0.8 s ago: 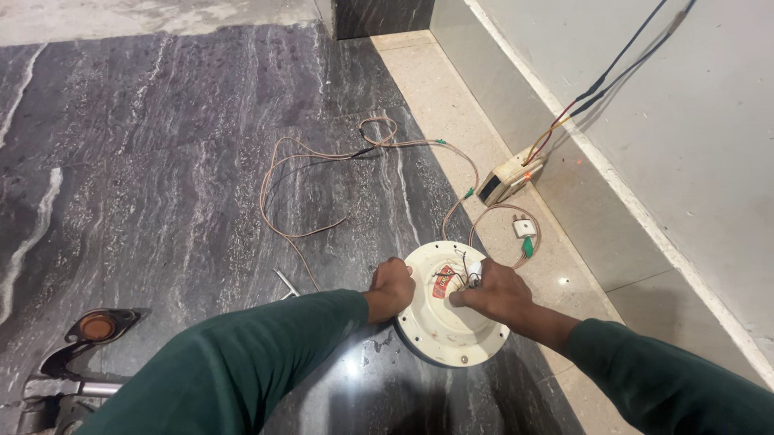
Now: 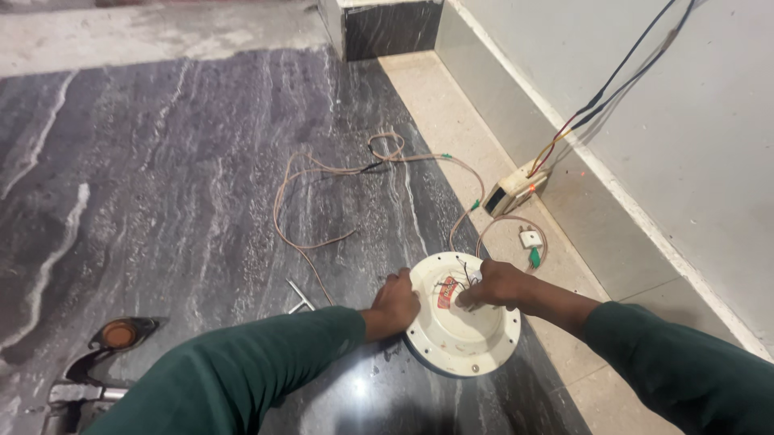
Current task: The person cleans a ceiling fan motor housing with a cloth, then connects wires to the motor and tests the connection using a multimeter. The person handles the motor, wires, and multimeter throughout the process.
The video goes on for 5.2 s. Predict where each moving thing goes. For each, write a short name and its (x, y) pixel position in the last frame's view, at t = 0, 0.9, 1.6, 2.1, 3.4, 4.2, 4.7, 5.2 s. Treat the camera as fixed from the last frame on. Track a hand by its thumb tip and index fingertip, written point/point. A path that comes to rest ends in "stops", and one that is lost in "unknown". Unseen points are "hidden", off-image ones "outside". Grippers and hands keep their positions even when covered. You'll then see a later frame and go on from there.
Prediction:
cream ceiling fan motor: (462, 314) (463, 307) (463, 309) (464, 309) (464, 310) (463, 308) (460, 313) (444, 316)
left hand: (414, 294)/(405, 275) (434, 308)/(443, 277) (404, 324)/(438, 288) (408, 325)/(441, 286) (412, 331)/(439, 287) (410, 295)/(396, 293) (415, 304)/(409, 310) (425, 214)/(425, 214)
right hand: (459, 302)/(481, 295) (467, 306)/(490, 279) (475, 301)/(465, 268) (473, 268)/(481, 259) (448, 253)/(487, 285) (430, 293)/(476, 267) (446, 315)/(458, 306) (439, 301)/(445, 304)

